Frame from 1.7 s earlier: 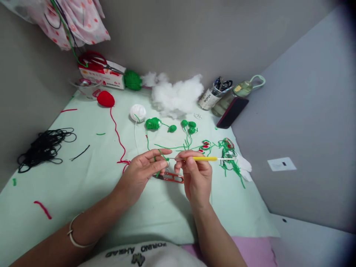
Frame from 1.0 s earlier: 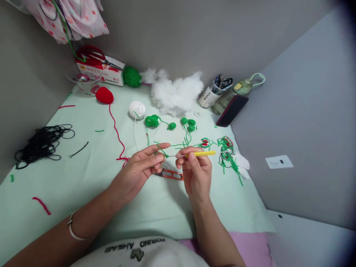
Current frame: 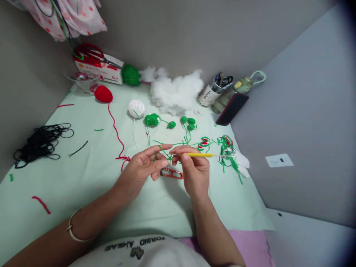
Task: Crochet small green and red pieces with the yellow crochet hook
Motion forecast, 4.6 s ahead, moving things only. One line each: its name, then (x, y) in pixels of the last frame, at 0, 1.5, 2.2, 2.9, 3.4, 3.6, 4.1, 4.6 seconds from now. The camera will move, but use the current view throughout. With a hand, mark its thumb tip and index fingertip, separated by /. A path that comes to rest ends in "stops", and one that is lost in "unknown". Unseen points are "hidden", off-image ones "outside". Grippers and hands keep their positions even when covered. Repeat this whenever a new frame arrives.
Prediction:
yellow crochet hook: (199, 155) (200, 173) (195, 166) (201, 168) (210, 156) (195, 162) (197, 154) (200, 152)
left hand: (170, 158)/(173, 148) (168, 156)/(166, 154) (170, 161)/(170, 142) (167, 156)/(170, 147) (166, 157)/(170, 148) (169, 158)/(171, 145) (168, 158)/(164, 140) (167, 156)/(168, 146)
right hand: (182, 154)/(175, 154) (179, 162)/(172, 159) (175, 160)/(168, 158) (180, 161)/(172, 159) (188, 154)/(180, 155) (178, 155)/(173, 155) (180, 153)/(174, 153) (187, 152)/(179, 154)

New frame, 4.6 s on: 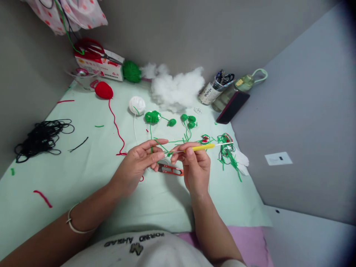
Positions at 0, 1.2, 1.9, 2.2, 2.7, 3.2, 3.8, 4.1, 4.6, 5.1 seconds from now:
yellow crochet hook: (201, 148) (203, 153) (208, 155) (205, 156) (205, 156) (201, 158) (194, 173) (201, 161) (210, 152) (200, 160)
left hand: (167, 152)/(168, 142) (165, 152)/(167, 147) (164, 151)/(167, 148) (164, 151)/(167, 148) (164, 151)/(167, 149) (167, 154)/(169, 152) (166, 152)/(164, 143) (167, 152)/(167, 145) (165, 152)/(168, 143) (166, 151)/(168, 141)
right hand: (187, 148)/(180, 150) (184, 149)/(179, 148) (191, 149)/(184, 148) (185, 152)/(180, 151) (185, 151)/(180, 150) (181, 153)/(175, 152) (172, 162)/(166, 156) (180, 157)/(173, 154) (188, 151)/(181, 150) (179, 157)/(171, 154)

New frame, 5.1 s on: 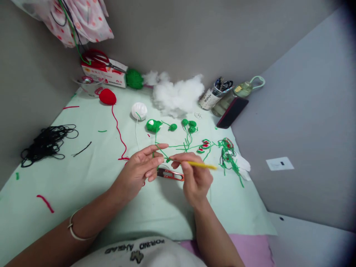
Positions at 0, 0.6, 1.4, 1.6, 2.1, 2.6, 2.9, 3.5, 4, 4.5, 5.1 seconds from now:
yellow crochet hook: (201, 165) (202, 161) (199, 168) (201, 160) (178, 187) (197, 164) (202, 167) (181, 185) (218, 151) (204, 159) (196, 166)
small green crochet piece with working yarn: (167, 159) (169, 160) (170, 160) (169, 161) (167, 161) (172, 164) (168, 162) (168, 158) (159, 151) (165, 157) (169, 162)
left hand: (168, 156)/(169, 146) (170, 158)/(169, 145) (170, 158)/(170, 148) (169, 160)/(168, 147) (171, 163)/(171, 146) (169, 162)/(173, 149) (167, 158)/(170, 148) (168, 160)/(170, 146) (159, 152)/(161, 145) (165, 157)/(165, 155) (169, 161)/(170, 153)
right hand: (181, 162)/(173, 159) (183, 157)/(177, 157) (179, 163)/(172, 160) (185, 159)/(179, 159) (171, 167)/(162, 162) (181, 158)/(176, 158) (181, 163)/(172, 160) (171, 166)/(164, 162) (207, 148)/(201, 149) (186, 156)/(181, 155) (177, 161)/(172, 159)

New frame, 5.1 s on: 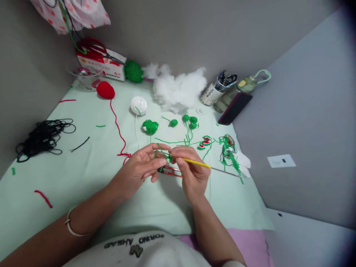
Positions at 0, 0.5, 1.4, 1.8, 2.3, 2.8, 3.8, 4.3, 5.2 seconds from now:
yellow crochet hook: (197, 163) (200, 169) (201, 155) (205, 154) (200, 161) (170, 188) (204, 151) (203, 160) (201, 160)
left hand: (169, 158)/(170, 150) (165, 154)/(165, 144) (164, 154)/(166, 147) (164, 156)/(166, 147) (166, 155)/(166, 142) (166, 155)/(167, 144) (163, 154)/(166, 146) (165, 155)/(167, 144) (166, 154)/(170, 148)
right hand: (178, 158)/(172, 156) (178, 164)/(172, 156) (187, 153)/(180, 154) (188, 152)/(182, 153) (181, 156)/(174, 155) (166, 168)/(157, 166) (190, 150)/(183, 151) (184, 159)/(174, 155) (182, 155)/(175, 154)

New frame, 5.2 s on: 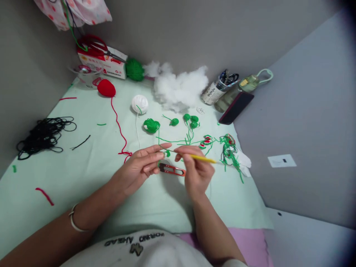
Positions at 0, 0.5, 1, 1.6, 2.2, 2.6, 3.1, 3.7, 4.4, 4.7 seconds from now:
yellow crochet hook: (202, 159) (201, 150) (198, 166) (190, 170) (178, 180) (204, 152) (199, 152) (200, 152) (196, 157) (201, 152)
small green crochet piece with working yarn: (167, 154) (169, 158) (166, 154) (169, 159) (166, 157) (160, 153) (167, 159) (165, 155) (166, 158) (165, 159)
left hand: (167, 153)/(171, 147) (168, 155)/(171, 146) (166, 152)/(169, 142) (171, 158)/(172, 143) (168, 155)/(169, 141) (158, 153)/(164, 142) (165, 155)/(170, 144) (164, 152)/(166, 140) (165, 155)/(168, 142) (164, 153)/(169, 144)
right hand: (184, 154)/(176, 153) (187, 151)/(178, 152) (180, 159)/(172, 156) (174, 159)/(168, 154) (173, 161)/(164, 157) (190, 150)/(184, 150) (187, 153)/(176, 154) (186, 153)/(175, 152) (180, 154)/(173, 154) (187, 153)/(176, 153)

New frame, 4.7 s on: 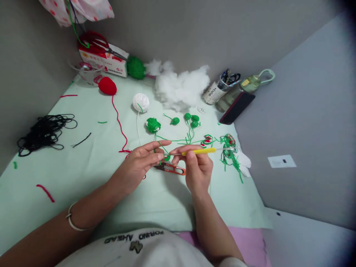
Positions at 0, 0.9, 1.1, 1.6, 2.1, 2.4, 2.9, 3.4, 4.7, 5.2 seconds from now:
yellow crochet hook: (202, 151) (199, 163) (201, 150) (191, 175) (199, 151) (181, 175) (206, 149) (200, 150) (194, 152) (197, 153)
right hand: (189, 152)/(178, 152) (182, 156)/(175, 152) (187, 149)/(179, 150) (174, 162)/(165, 156) (183, 152)/(174, 152) (171, 160)/(164, 154) (193, 148)/(186, 149) (188, 151)/(178, 151) (182, 150)/(174, 151) (182, 151)/(171, 151)

